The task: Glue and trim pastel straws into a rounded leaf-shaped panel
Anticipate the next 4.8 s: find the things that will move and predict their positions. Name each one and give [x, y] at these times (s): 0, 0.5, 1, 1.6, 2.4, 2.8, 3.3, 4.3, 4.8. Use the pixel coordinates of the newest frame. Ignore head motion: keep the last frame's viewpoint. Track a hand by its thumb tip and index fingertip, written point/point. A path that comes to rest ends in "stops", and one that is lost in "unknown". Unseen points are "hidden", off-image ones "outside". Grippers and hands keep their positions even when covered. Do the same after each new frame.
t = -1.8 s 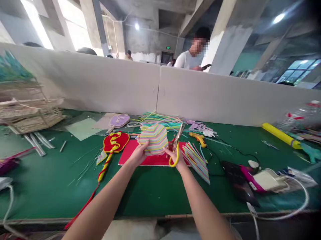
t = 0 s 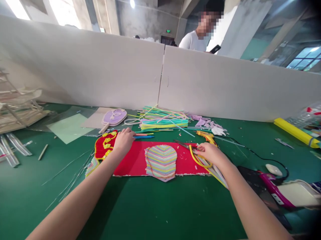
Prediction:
orange marker pen: hidden hidden [182, 168] [215, 165] [189, 152] [199, 148] [183, 149] [167, 157] [167, 157]
left hand: [134, 137]/[136, 137] [132, 134]/[133, 137] [161, 169]/[167, 168] [144, 162]/[140, 169] [150, 141]/[147, 148] [148, 141]/[145, 148] [147, 143]/[146, 150] [148, 146]/[149, 151] [149, 147]/[150, 151]
right hand: [195, 151]/[197, 150] [193, 147]/[192, 148] [174, 162]/[164, 158] [209, 153]/[202, 160] [178, 151]/[181, 150] [192, 140]/[185, 143] [181, 145]/[181, 150] [166, 153]/[167, 159] [165, 154]/[167, 160]

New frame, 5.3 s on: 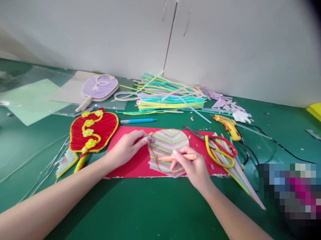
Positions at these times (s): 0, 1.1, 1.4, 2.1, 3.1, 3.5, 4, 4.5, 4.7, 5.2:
orange marker pen: [177, 158] [226, 144] [225, 144] [224, 144] [178, 159] [177, 158] [196, 153] [222, 143] [215, 143] [170, 140]
left hand: [149, 138]/[150, 143] [144, 129]/[144, 138] [144, 130]/[144, 139] [144, 131]/[143, 139] [147, 136]/[147, 143] [147, 136]/[148, 143] [147, 136]/[148, 143] [146, 131]/[147, 140] [145, 130]/[145, 139] [145, 133]/[146, 140]
right hand: [174, 152]/[176, 161] [229, 136]/[226, 144] [228, 136]/[225, 145] [226, 137]/[223, 144] [176, 150]/[179, 162] [176, 152]/[178, 163] [195, 143]/[196, 154] [226, 135]/[225, 146] [218, 135]/[216, 144] [167, 131]/[170, 140]

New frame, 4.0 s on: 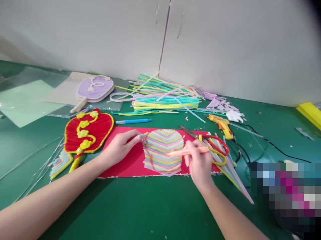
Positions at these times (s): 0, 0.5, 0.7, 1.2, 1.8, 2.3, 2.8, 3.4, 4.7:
orange marker pen: [188, 152] [213, 142] [206, 142] [164, 140] [163, 140] [163, 141] [164, 141] [167, 140] [163, 139]
left hand: [142, 137]/[142, 143] [140, 131]/[141, 140] [139, 130]/[139, 139] [140, 133]/[141, 140] stops
right hand: [188, 143]/[189, 153] [217, 134]/[216, 145] [209, 134]/[208, 143] [161, 131]/[164, 140] [160, 133]/[165, 141] [161, 134]/[166, 143] [161, 133]/[166, 142] [164, 131]/[170, 140] [159, 132]/[163, 141]

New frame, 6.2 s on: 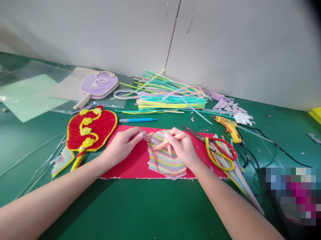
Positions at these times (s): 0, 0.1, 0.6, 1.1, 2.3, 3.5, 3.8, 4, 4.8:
orange marker pen: [169, 141] [170, 143] [169, 141] [170, 143] [200, 130] outside outside [132, 137] [113, 120]
left hand: [145, 134]/[146, 140] [145, 134]/[146, 140] [144, 134]/[145, 141] [145, 134]/[146, 140] [144, 133]/[142, 140] outside outside [120, 149]/[119, 140] [150, 138]/[147, 139]
right hand: [165, 134]/[172, 145] [166, 134]/[172, 145] [165, 134]/[172, 144] [166, 135]/[173, 145] [199, 120]/[197, 128] outside outside/[198, 235] [208, 186]/[210, 174] [215, 153]/[216, 147]

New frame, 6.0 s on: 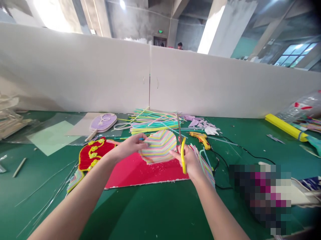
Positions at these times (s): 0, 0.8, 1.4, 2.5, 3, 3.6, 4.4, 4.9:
pastel striped leaf-shaped panel: [159, 147] [160, 150] [161, 155] [158, 137] [161, 142] [166, 151] [164, 150] [160, 144]
left hand: [150, 144]/[147, 143] [148, 139]/[147, 140] [150, 140]/[150, 142] [156, 142]/[155, 142] [156, 137]/[156, 133] [166, 144]/[169, 145] [167, 148]/[165, 145] [162, 141]/[159, 139]
right hand: [170, 152]/[180, 154] [172, 151]/[183, 151] [174, 154]/[184, 154] [174, 146]/[178, 148] [173, 148]/[176, 147] [171, 152]/[171, 146] [168, 150]/[172, 149] [167, 151]/[169, 148]

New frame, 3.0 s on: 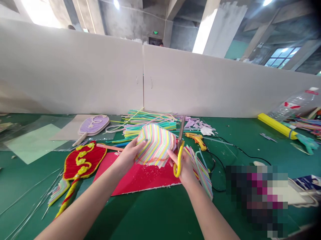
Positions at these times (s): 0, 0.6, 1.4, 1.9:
pastel striped leaf-shaped panel: [155, 145] [161, 154] [158, 154] [154, 147]
left hand: [150, 140]/[150, 136] [160, 147]/[164, 148] [161, 152]/[160, 149] [156, 145]/[153, 142]
right hand: [168, 152]/[172, 150] [165, 156]/[165, 149] [162, 154]/[166, 152] [162, 155]/[164, 151]

